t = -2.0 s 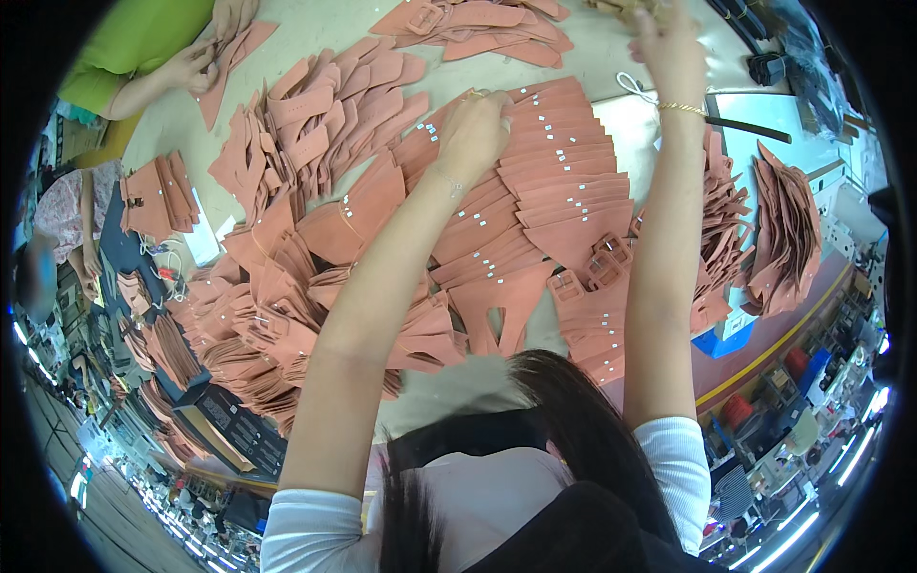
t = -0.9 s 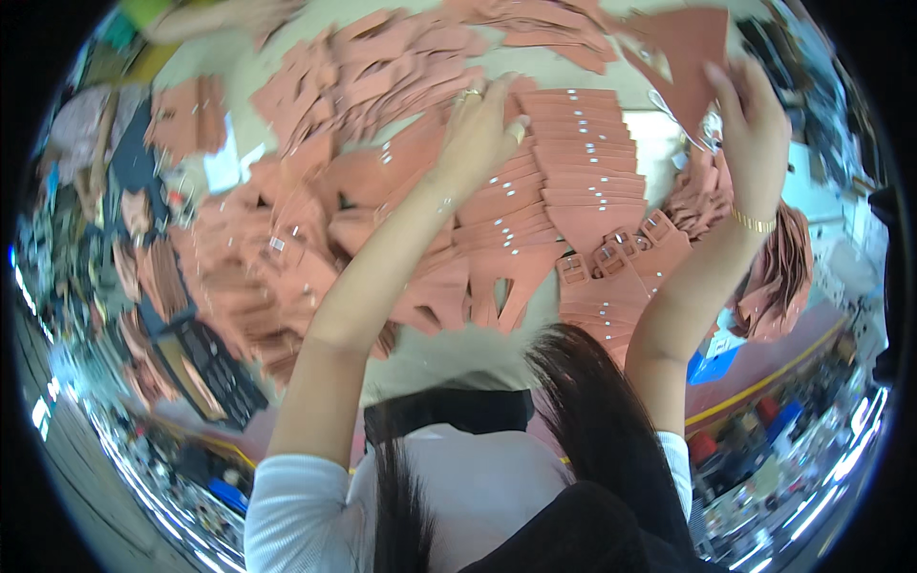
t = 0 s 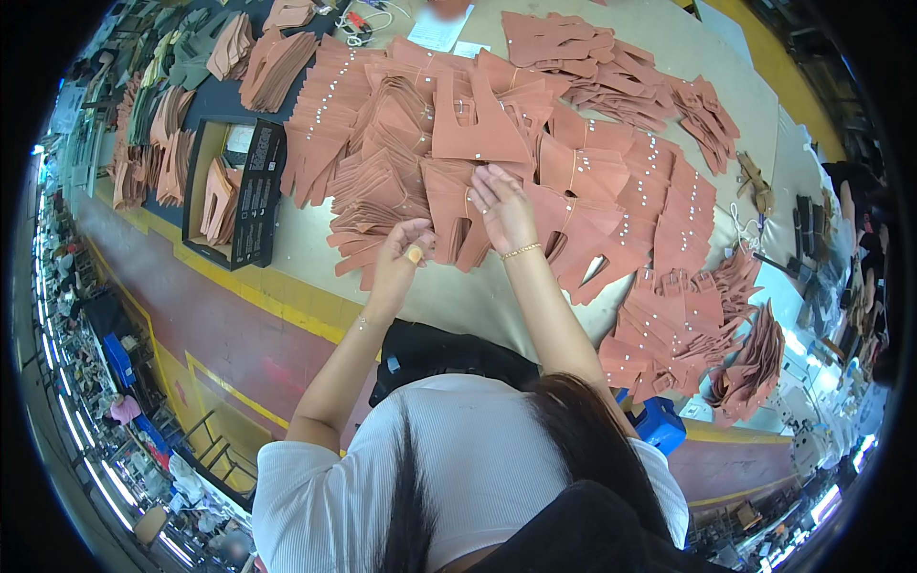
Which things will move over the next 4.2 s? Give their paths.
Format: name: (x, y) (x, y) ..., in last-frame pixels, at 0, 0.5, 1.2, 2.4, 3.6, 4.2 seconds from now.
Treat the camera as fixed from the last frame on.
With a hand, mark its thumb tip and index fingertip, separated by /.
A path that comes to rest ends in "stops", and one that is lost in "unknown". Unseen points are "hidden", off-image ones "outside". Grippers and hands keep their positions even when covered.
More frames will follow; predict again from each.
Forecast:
flat salmon leather piece: (477, 126) (478, 126) (482, 130) (683, 372) (697, 365) hidden
left hand: (425, 236)/(427, 225) (422, 234)/(428, 225) (433, 243)/(438, 235) (502, 257)/(499, 245) (495, 273)/(494, 258) (524, 278)/(525, 261)
right hand: (492, 176)/(490, 166) (467, 154)/(469, 155) (468, 140)/(465, 155) (681, 357)/(684, 354) (696, 350)/(694, 361) (701, 382)/(702, 386)

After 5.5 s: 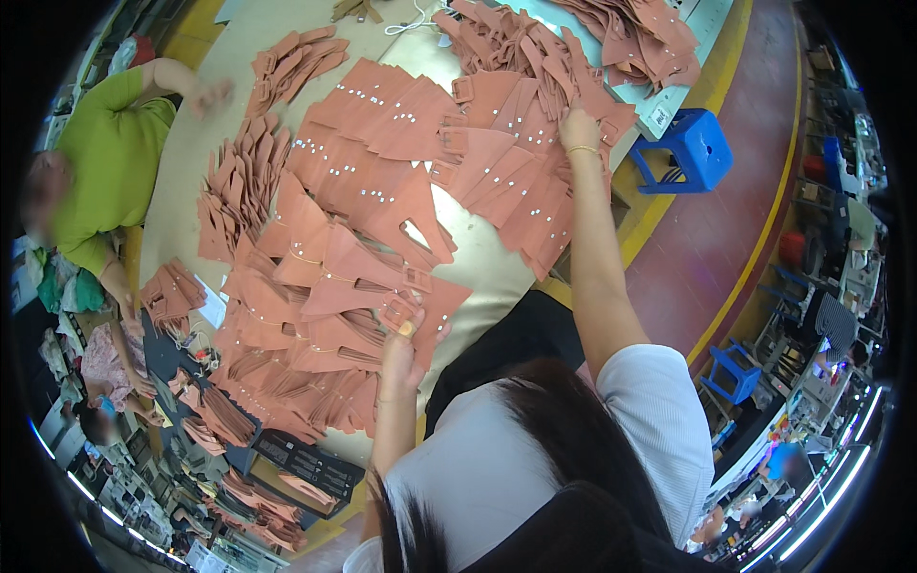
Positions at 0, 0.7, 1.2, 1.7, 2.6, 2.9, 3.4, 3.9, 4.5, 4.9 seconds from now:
salmon shoe upper with two buckles: (424, 307) (462, 263) (601, 90) (600, 126) hidden hidden hidden hidden hidden hidden
stack of buckled salmon shoe uppers: (590, 165) (590, 165) (590, 165) (587, 167) (647, 169) (678, 196) (410, 371) (388, 462) (368, 493) (370, 484)
left hand: (416, 311)/(420, 297) (467, 293)/(450, 268) (445, 297)/(430, 277) (540, 213)/(544, 187) (561, 139)/(575, 116) (575, 158)/(592, 131) (340, 346)/(384, 295) (375, 420)/(388, 400) (370, 458)/(374, 439) (366, 456)/(372, 434)
right hand: (566, 107)/(575, 103) (469, 254)/(462, 258) (598, 92)/(595, 92) (588, 162)/(604, 166) (638, 180)/(651, 177) (678, 208)/(684, 187) (457, 341)/(429, 295) (440, 445)/(415, 405) (421, 468)/(402, 453) (407, 442)/(408, 425)

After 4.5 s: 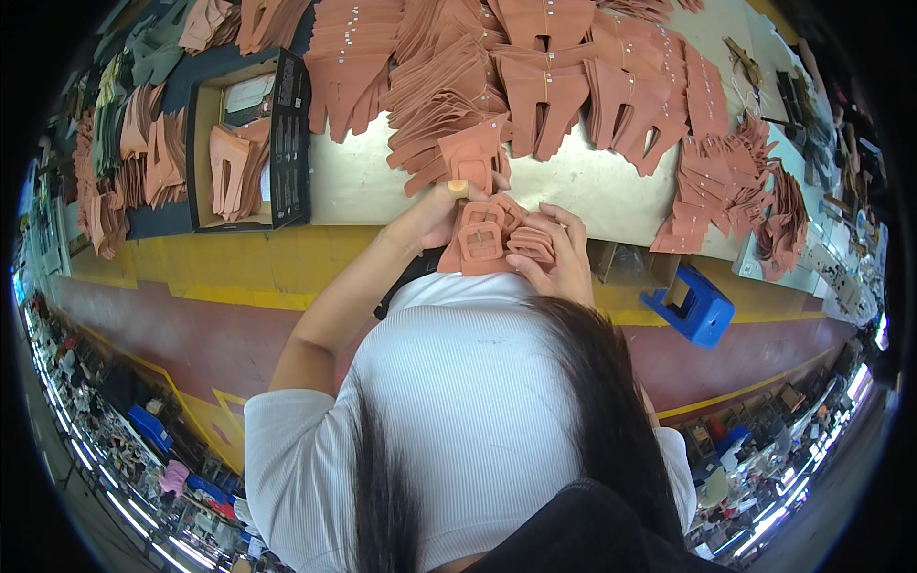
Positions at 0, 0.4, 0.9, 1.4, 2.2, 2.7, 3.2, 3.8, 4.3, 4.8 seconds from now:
stack of buckled salmon shoe uppers: (490, 215) (500, 209) (482, 211) (463, 216) (355, 215) (347, 215) (353, 210) (359, 222) (347, 201) (345, 164)
left hand: (486, 191)/(503, 184) (494, 184)/(508, 178) (480, 204)/(498, 183) (449, 184)/(478, 181) (334, 236)/(361, 199) (366, 239)/(363, 205) (318, 207)/(351, 190) (335, 189)/(356, 187) (327, 169)/(361, 168) (305, 158)/(336, 142)
right hand: (515, 261)/(527, 226) (550, 222)/(542, 213) (525, 225)/(522, 213) (508, 233)/(500, 200) (396, 232)/(393, 177) (373, 226)/(376, 176) (390, 231)/(385, 183) (389, 259)/(357, 232) (339, 198)/(305, 160) (321, 176)/(314, 117)

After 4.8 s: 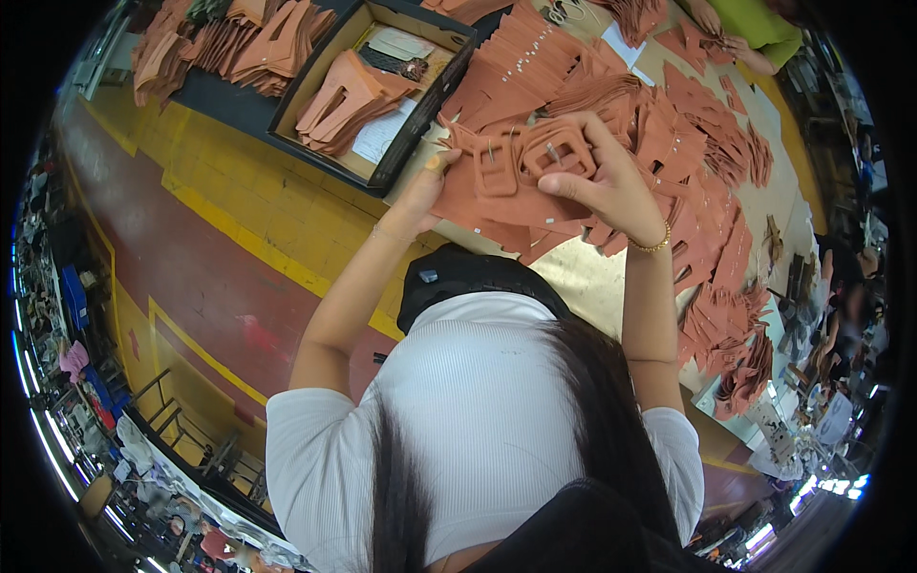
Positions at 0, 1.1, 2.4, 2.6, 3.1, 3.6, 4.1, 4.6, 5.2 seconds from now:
stack of buckled salmon shoe uppers: (513, 179) (485, 186) (443, 226) (440, 250) (387, 266) (378, 232) (414, 210) (434, 218) (386, 160)
left hand: (455, 144)/(481, 148) (477, 217)/(478, 184) (434, 238)/(414, 200) (425, 254)/(422, 223) (355, 275)/(369, 250) (352, 247)/(361, 216) (395, 221)/(355, 178) (395, 254)/(381, 209) (344, 156)/(297, 127)
right hand: (538, 186)/(544, 132) (498, 199)/(521, 175) (489, 205)/(452, 202) (471, 216)/(446, 212) (378, 151)/(378, 145) (364, 173)/(344, 173) (445, 168)/(414, 133) (480, 154)/(425, 111) (435, 96)/(403, 111)

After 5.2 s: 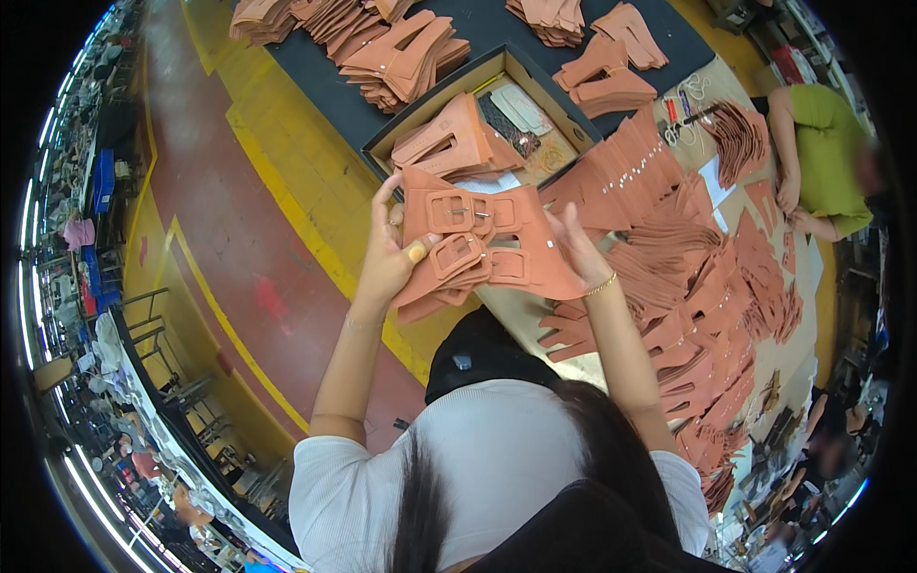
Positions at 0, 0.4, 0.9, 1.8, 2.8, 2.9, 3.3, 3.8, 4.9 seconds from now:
stack of buckled salmon shoe uppers: (477, 244) (447, 146) (461, 139) (455, 149) stops
bundle of flat salmon leather pieces: (693, 380) (693, 380) (693, 380) (693, 380) (693, 380) (693, 380) (691, 373) (664, 427) (635, 398)
left hand: (443, 234)/(403, 174) (414, 154)/(394, 119) (449, 164)/(428, 125) (586, 275)/(603, 233) (589, 299)/(607, 268) (590, 300)/(607, 268) (589, 319)/(608, 282) (614, 424)/(651, 380) (600, 384)/(627, 365)
right hand: (549, 208)/(511, 201) (475, 120)/(479, 100) (547, 265)/(544, 247) (549, 384)/(560, 368) (642, 371)/(653, 360) (652, 371)/(663, 361) (696, 374)/(706, 354) (650, 423)/(669, 410) (663, 394)/(651, 397)

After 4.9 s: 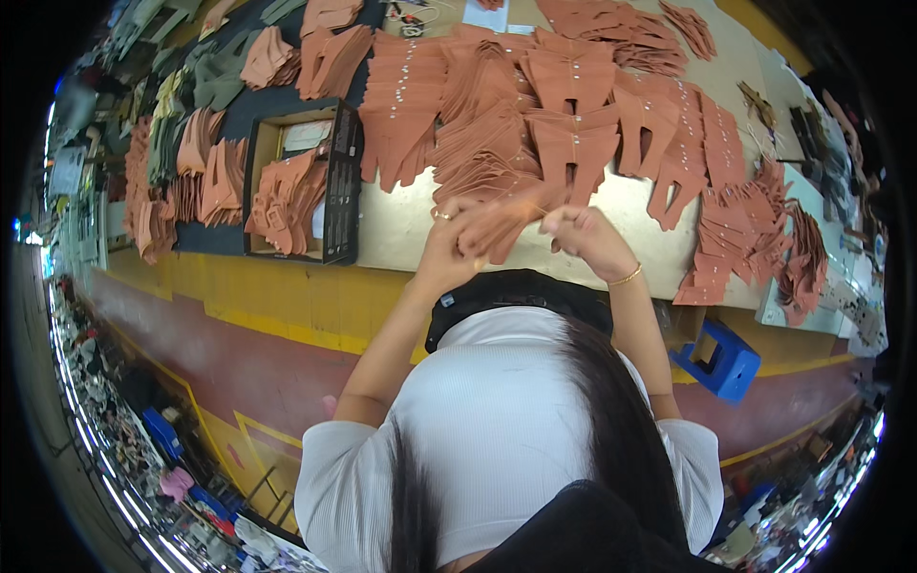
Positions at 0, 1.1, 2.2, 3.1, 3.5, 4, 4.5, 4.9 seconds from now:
bundle of flat salmon leather pieces: (502, 222) (449, 130) (490, 182) (583, 128) (584, 121) (586, 118) (587, 119) (585, 106)
left hand: (497, 243)/(495, 205) (459, 163)/(438, 139) (470, 188)/(493, 183) (550, 154)/(523, 126) (553, 146)/(528, 119) (557, 145)/(543, 126) (554, 142)/(547, 125) (571, 154)/(565, 144)
right hand: (567, 193)/(559, 207) (597, 168)/(577, 172) (591, 178)/(566, 171) (593, 161)/(622, 150) (596, 159)/(607, 155) (610, 143)/(614, 143) (611, 144)/(616, 132) (615, 150)/(618, 140)

